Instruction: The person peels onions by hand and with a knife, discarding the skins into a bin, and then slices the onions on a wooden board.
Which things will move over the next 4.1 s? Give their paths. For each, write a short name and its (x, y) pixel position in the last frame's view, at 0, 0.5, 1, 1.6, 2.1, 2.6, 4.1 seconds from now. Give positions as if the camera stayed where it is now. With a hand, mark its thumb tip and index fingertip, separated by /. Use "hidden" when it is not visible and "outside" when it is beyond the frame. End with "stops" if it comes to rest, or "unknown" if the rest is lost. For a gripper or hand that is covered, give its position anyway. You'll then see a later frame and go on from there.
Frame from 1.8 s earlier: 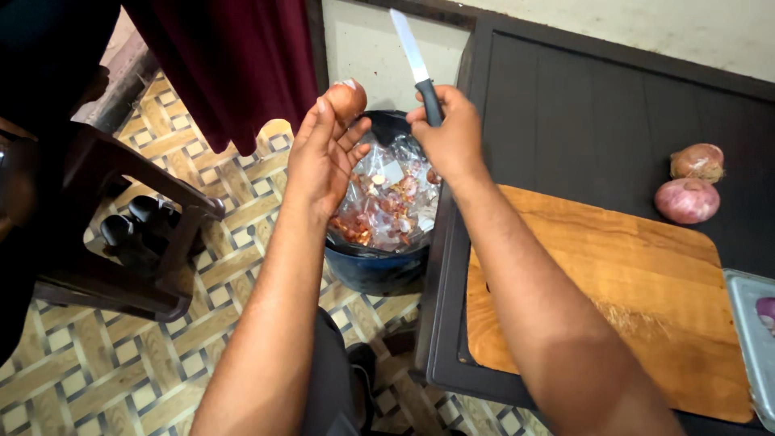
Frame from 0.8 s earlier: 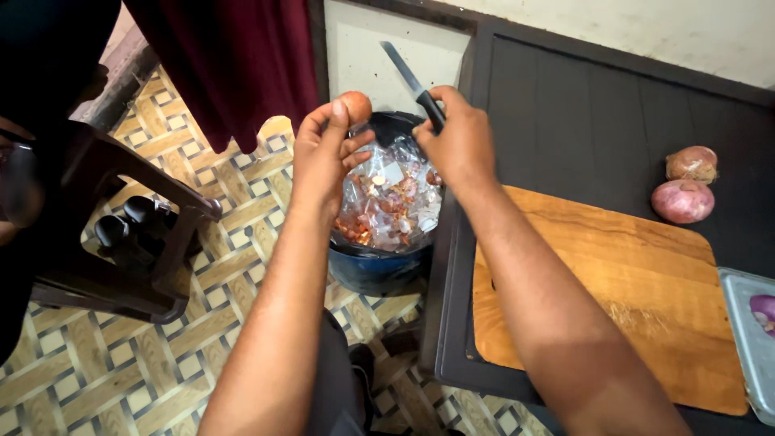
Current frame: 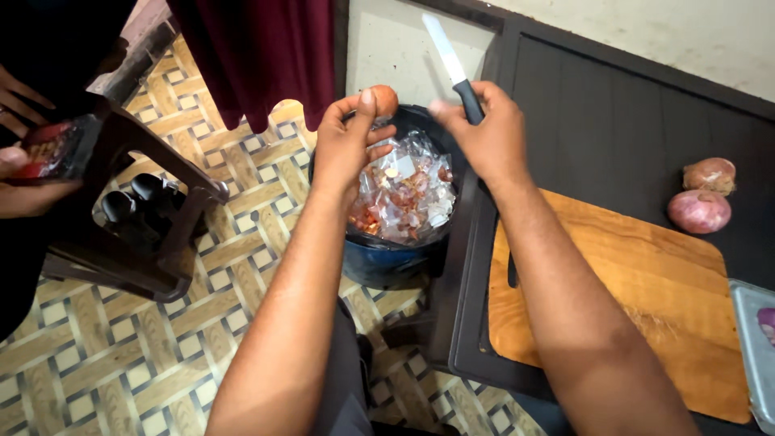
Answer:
black-handled knife: (454, 70) outside (754, 348) (737, 370) (720, 358) (699, 336) (750, 281)
small reddish onion: (381, 102) (400, 111) (620, 286) (671, 303) (673, 302) (668, 300) (651, 306)
left hand: (367, 93)/(370, 101) (401, 119)/(381, 93) (618, 311)/(660, 258) (692, 331)/(684, 272) (691, 330)/(681, 287) (681, 326)/(676, 287) (664, 338)/(674, 291)
right hand: (447, 109)/(458, 95) (759, 86)/(717, 55) (744, 402)/(728, 384) (740, 416)/(737, 398) (720, 395)/(723, 400) (708, 373)/(710, 383) (690, 310)/(716, 300)

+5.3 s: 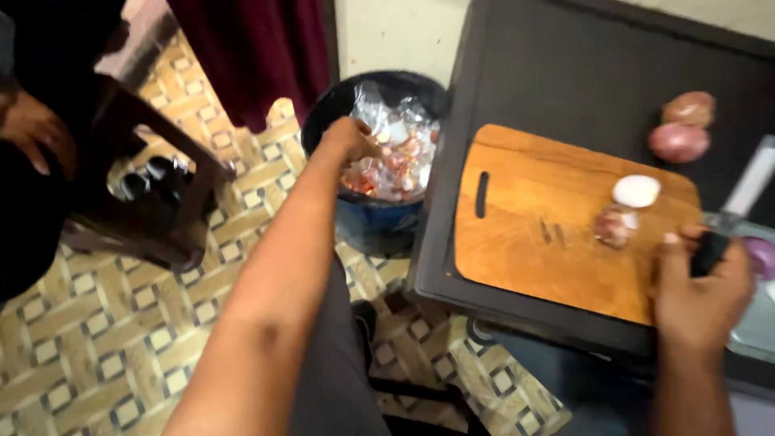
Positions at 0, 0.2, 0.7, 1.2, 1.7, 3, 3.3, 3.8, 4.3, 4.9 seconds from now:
black-handled knife: (736, 208) (723, 233) (717, 210) (727, 217) (650, 148) (482, 13) (477, 16) (441, 36) (440, 41) (428, 33)
small reddish onion: (615, 226) (615, 226) (615, 226) (622, 230) (580, 188) (451, 62) (440, 64) (424, 64) (424, 70) (424, 63)
left hand: (381, 141)/(370, 122) (383, 142)/(368, 125) (564, 215)/(552, 178) (633, 253)/(662, 201) (569, 226)/(666, 131) (448, 82)/(444, 39) (438, 72)/(437, 45) (427, 58)/(430, 60) (431, 66)/(429, 67) (430, 68)/(431, 60)
right hand: (666, 239)/(680, 243) (668, 244)/(684, 242) (662, 240)/(678, 237) (670, 244)/(680, 237) (597, 209)/(590, 177) (461, 72)/(458, 51) (451, 75)/(453, 55) (439, 69)/(447, 58) (445, 70)/(448, 65) (443, 70)/(449, 65)

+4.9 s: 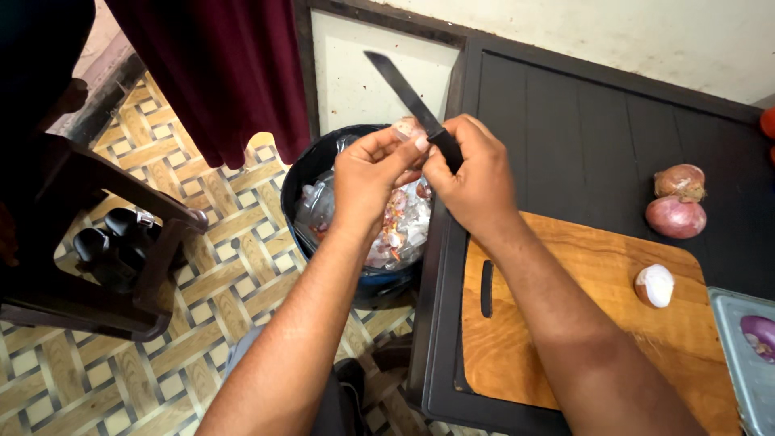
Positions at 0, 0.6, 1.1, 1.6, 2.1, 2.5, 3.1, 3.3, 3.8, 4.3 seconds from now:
black-handled knife: (417, 109) (461, 89) (472, 90) (429, 119) (462, 92) (452, 90) (431, 109) (422, 113) (412, 109) (426, 114)
small reddish onion: (409, 133) (409, 135) (398, 130) (403, 137) (404, 141) (396, 135) (402, 141) (402, 142) (406, 147) (406, 151)
left hand: (418, 143)/(417, 132) (405, 137)/(418, 135) (385, 128)/(406, 127) (388, 133)/(411, 134) (385, 136)/(416, 136) (377, 132)/(408, 132) (386, 137)/(411, 136) (396, 137)/(413, 136) (407, 148)/(419, 141) (401, 147)/(418, 150)
right hand: (433, 149)/(440, 144) (445, 143)/(446, 148) (444, 139)/(448, 133) (423, 152)/(432, 132) (442, 134)/(445, 128) (427, 142)/(432, 130) (424, 147)/(431, 134) (410, 165)/(418, 142) (413, 166)/(419, 138) (423, 158)/(426, 137)

